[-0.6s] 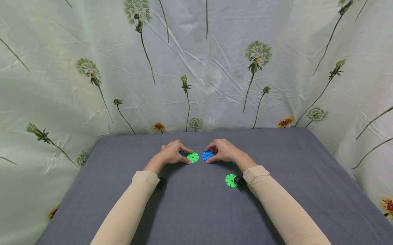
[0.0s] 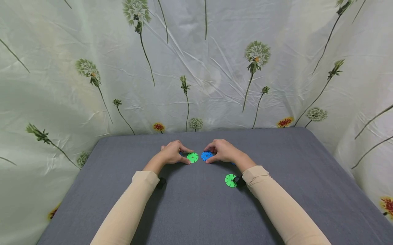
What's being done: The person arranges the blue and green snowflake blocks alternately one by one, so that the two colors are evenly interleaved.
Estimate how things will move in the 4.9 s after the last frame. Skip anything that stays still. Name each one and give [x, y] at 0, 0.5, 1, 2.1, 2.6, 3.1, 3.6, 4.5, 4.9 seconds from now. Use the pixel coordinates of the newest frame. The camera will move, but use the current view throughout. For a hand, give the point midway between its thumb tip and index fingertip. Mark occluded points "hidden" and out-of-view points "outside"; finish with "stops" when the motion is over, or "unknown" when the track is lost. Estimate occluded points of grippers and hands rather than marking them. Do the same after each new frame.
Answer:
left hand: [191, 158] [190, 158] [191, 158] [205, 158] stops
right hand: [203, 158] [203, 158] [208, 158] [223, 161] [226, 161] [228, 169] [229, 180] [229, 184] [229, 183]

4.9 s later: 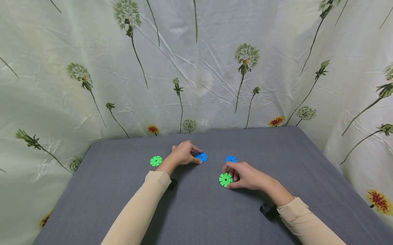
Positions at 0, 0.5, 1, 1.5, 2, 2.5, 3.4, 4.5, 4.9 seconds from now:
green snowflake block: [226, 180] [226, 179] [226, 180] [224, 172] [216, 157] stops
right hand: [224, 182] [223, 183] [223, 184] [220, 176] [212, 160] [212, 156] [212, 158] [220, 160] [227, 162]

